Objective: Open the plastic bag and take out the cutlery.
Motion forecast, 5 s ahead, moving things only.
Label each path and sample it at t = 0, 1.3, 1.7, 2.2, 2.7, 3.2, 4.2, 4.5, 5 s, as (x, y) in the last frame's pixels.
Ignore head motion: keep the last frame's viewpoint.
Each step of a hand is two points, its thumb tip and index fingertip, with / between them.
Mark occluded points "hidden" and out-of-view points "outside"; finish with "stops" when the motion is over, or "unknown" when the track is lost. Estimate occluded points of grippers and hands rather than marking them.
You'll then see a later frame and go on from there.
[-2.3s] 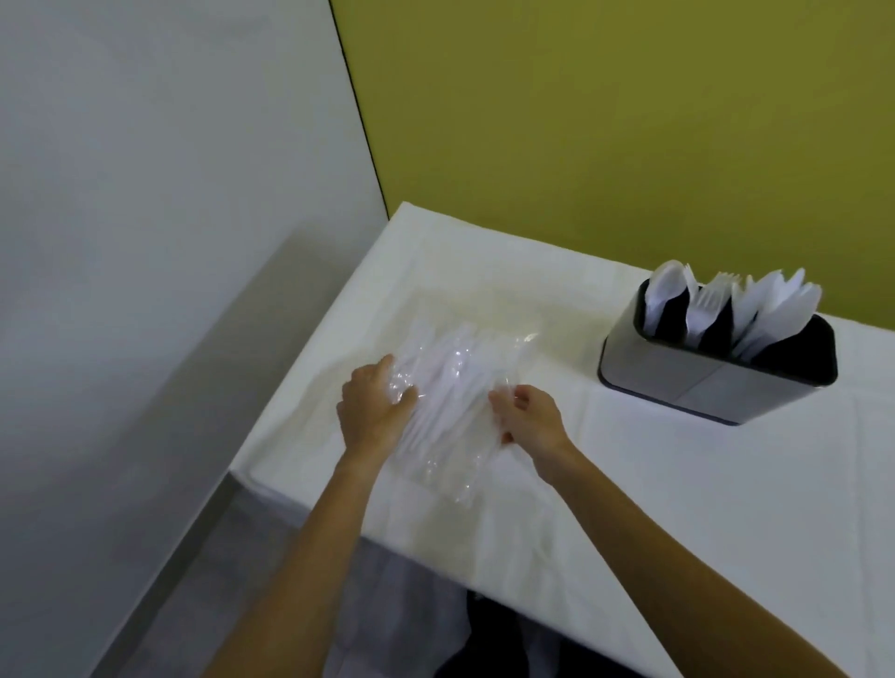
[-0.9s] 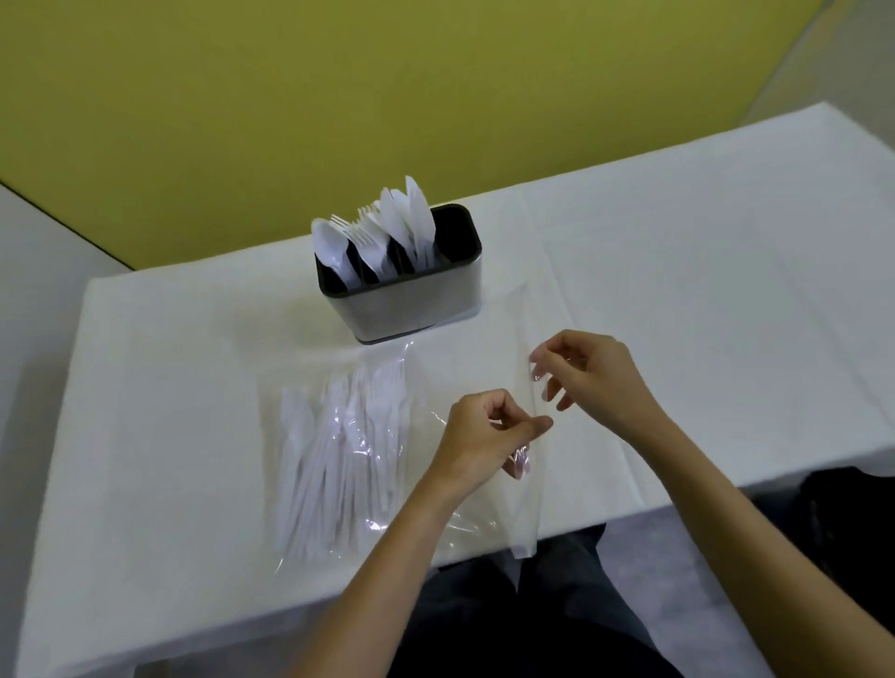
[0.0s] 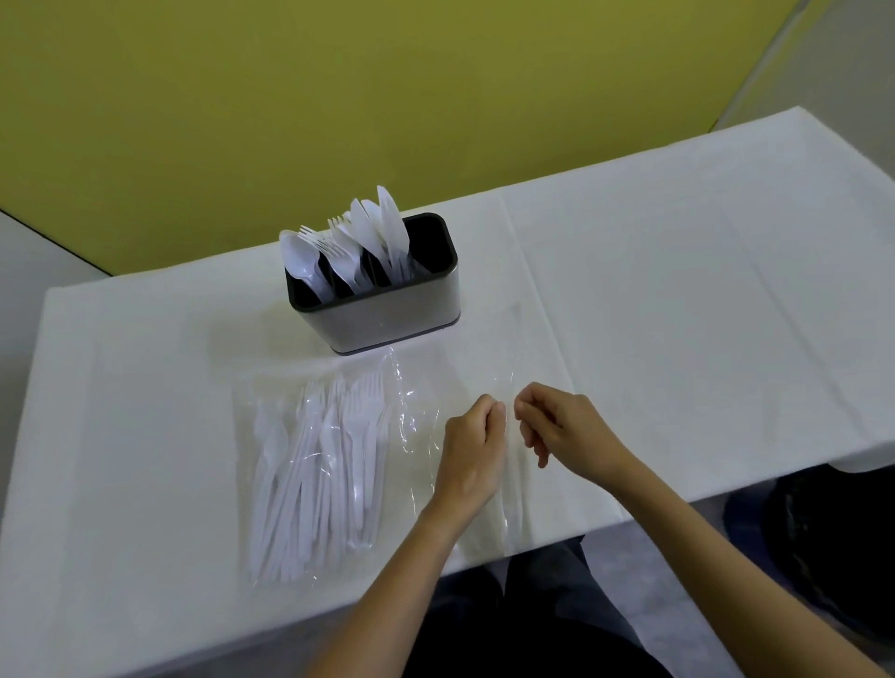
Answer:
clear plastic bag: (389, 461) (411, 463) (411, 469) (414, 477) (427, 455) (427, 457) (440, 451) (445, 453) (436, 448)
bunch of white plastic cutlery: hidden hidden hidden hidden hidden hidden (375, 472) (375, 469) (394, 443)
left hand: (495, 406)/(495, 438) (472, 396)/(471, 443) (491, 377)/(487, 437) (509, 391)/(493, 452) (263, 456)/(248, 455) (296, 448)/(288, 466) (332, 457)/(310, 450) (339, 452)/(313, 445) (315, 453)/(287, 447)
right hand: (524, 407)/(523, 424) (553, 375)/(545, 394) (553, 443)/(552, 388) (539, 411)/(532, 404) (507, 420)/(497, 416) (479, 456)/(445, 455) (359, 456)/(385, 468) (373, 439)/(373, 455) (394, 421)/(394, 427)

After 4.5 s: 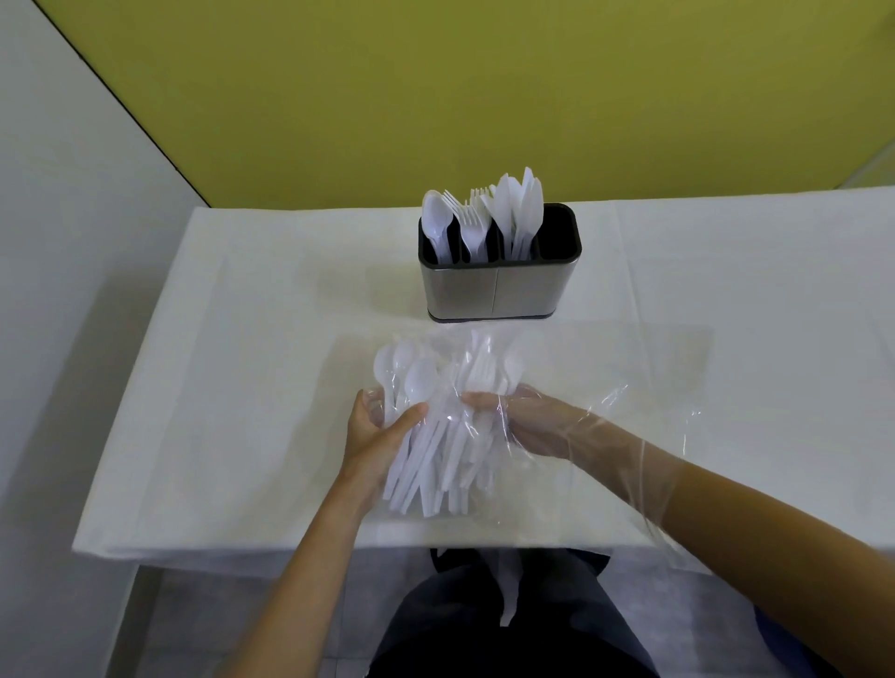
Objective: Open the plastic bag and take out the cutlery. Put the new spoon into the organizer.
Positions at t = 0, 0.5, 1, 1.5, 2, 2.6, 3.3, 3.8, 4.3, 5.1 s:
clear plastic bag: (524, 431) (514, 425) (497, 414) (498, 414) (512, 413) (506, 416) (504, 417) (521, 418) stops
bunch of white plastic cutlery: (475, 419) (495, 401) (602, 399) (723, 378) (742, 383) (739, 371) stops
bunch of white plastic cutlery: hidden hidden hidden hidden hidden hidden hidden hidden (492, 421) (599, 406)
left hand: (425, 404)/(399, 394) (401, 401)/(373, 390) (395, 393)/(362, 386) (402, 392)/(366, 380) (412, 394)/(376, 379) (412, 394)/(382, 383) (409, 391)/(378, 382) (414, 402)/(410, 390) (407, 401)/(397, 380) (402, 397)/(384, 386)
right hand: (461, 399)/(456, 415) (480, 389)/(481, 394) (573, 368)/(562, 400) (691, 360)/(697, 361) (709, 357)/(759, 349) (708, 367)/(766, 337) (618, 380)/(607, 385) (512, 422)/(518, 432) (489, 398)/(475, 400) (623, 373)/(593, 372)

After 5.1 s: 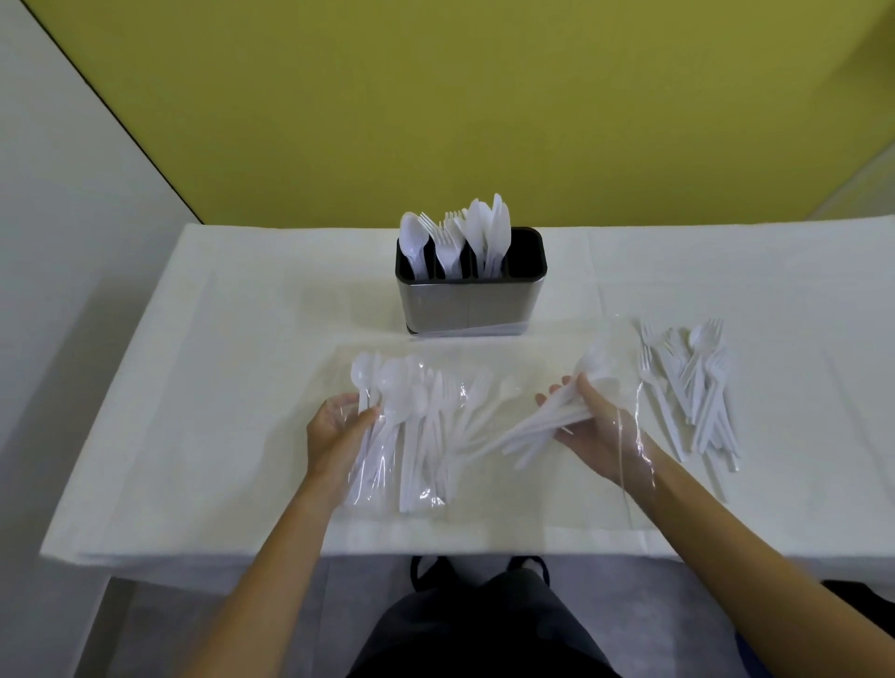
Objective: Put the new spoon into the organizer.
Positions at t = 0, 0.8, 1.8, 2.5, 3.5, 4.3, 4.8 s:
clear plastic bag: (489, 431) (499, 430) (489, 428) (489, 433) (532, 409) (517, 407) (497, 436)
bunch of white plastic cutlery: (557, 412) (750, 402) (781, 393) hidden hidden hidden hidden
bunch of white plastic cutlery: hidden hidden hidden hidden (511, 414) (561, 434) (616, 460)
left hand: (378, 407)/(361, 396) (389, 411)/(367, 410) (386, 413)/(368, 411) (372, 394)/(374, 405) (470, 343)/(462, 356) (384, 353)/(379, 372) (366, 384)/(357, 398)
right hand: (581, 383)/(558, 384) (734, 361)/(730, 372) (609, 397)/(611, 393) (594, 386)/(593, 395) (545, 435)/(523, 439) (565, 388)/(540, 399) (600, 415)/(587, 424)

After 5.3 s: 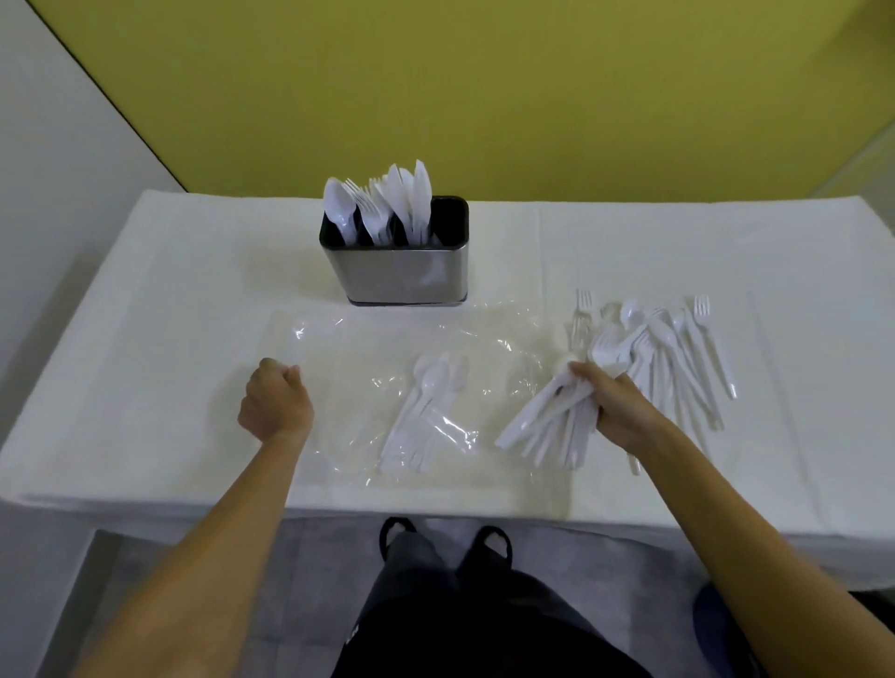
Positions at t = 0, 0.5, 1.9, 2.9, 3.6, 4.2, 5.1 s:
bunch of white plastic cutlery: (571, 398) (694, 361) (716, 356) hidden hidden hidden hidden
small bunch of white plastic cutlery: (422, 410) (422, 410) (422, 410) (448, 394) (518, 395) (743, 358) hidden
left hand: (287, 369)/(282, 378) (300, 365)/(293, 377) (408, 396)/(385, 356) (423, 407)/(390, 367) (430, 412)/(390, 366) (429, 413)/(392, 367) (414, 393)/(378, 350)
right hand: (568, 365)/(560, 371) (686, 318)/(680, 336) (561, 379)/(537, 374) (451, 364)/(464, 351) (520, 343)/(522, 352) (719, 312)/(724, 325) (561, 364)/(580, 346)

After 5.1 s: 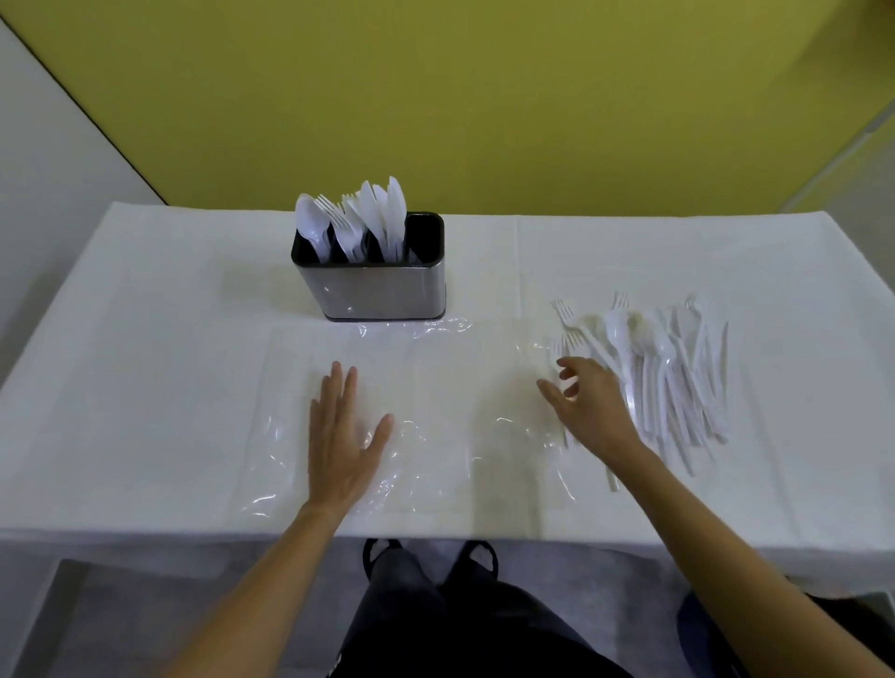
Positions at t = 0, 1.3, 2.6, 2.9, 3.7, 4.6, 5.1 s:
clear plastic bag: (399, 422) (391, 419) (207, 409) (153, 383) (123, 368) stops
steel and black cutlery organizer: (372, 270) (372, 270) (372, 270) (372, 270) (372, 270) (379, 318) (380, 376)
left hand: (389, 413)/(354, 368) (264, 413)/(265, 420) (169, 432)/(141, 402) (106, 392)/(74, 368) (239, 313)/(229, 283) (298, 304)/(330, 293) (300, 367)/(327, 366)
right hand: (538, 381)/(557, 361) (474, 360)/(486, 340) (245, 441)/(259, 397) (180, 405)/(203, 369) (360, 377)/(402, 341) (418, 350)/(434, 296) (421, 411)/(441, 358)

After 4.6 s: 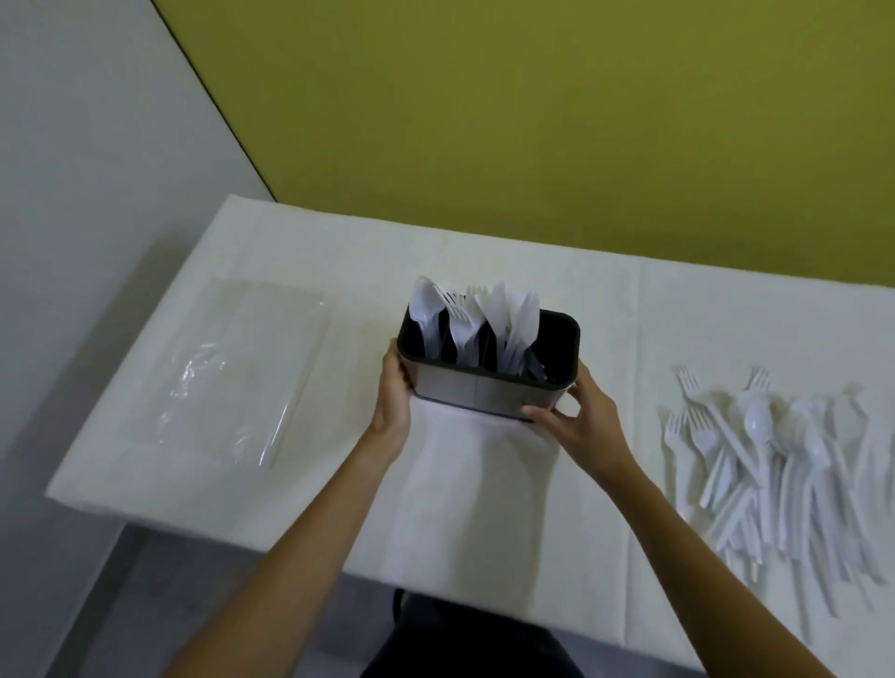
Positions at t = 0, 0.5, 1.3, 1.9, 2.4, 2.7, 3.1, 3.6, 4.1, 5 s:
steel and black cutlery organizer: (487, 369) (481, 436) stops
white plastic spoon: (761, 454) (761, 454) (761, 454) (761, 455) (733, 443) (779, 442) (732, 424) (714, 420) (755, 453) (836, 483)
white plastic spoon: hidden hidden hidden (822, 484) (842, 483) (887, 493) (841, 496) (847, 505) (850, 504) (888, 503)
white plastic spoon: hidden hidden hidden hidden (743, 448) (739, 448) (734, 447) (727, 446) (773, 483) (831, 499)
white plastic spoon: hidden hidden hidden hidden (811, 487) (811, 487) (824, 490) (833, 504) (854, 500) outside
left hand: (402, 338)/(437, 332) (396, 408)/(425, 413) (535, 351)/(533, 298) (770, 438)/(739, 418) (731, 420)/(725, 411) (782, 405)/(778, 425) (772, 408)/(727, 385) (721, 392)/(722, 381) (765, 417)/(778, 418) (846, 428)/(844, 442)
right hand: (522, 409)/(547, 351) (520, 483)/(546, 423) (744, 528)/(771, 482) (810, 485)/(818, 480) (848, 486)/(867, 514) (888, 495)/(884, 506) (793, 488)/(806, 493) (822, 502)/(824, 506) (831, 493)/(845, 528) (865, 489)/(848, 512)

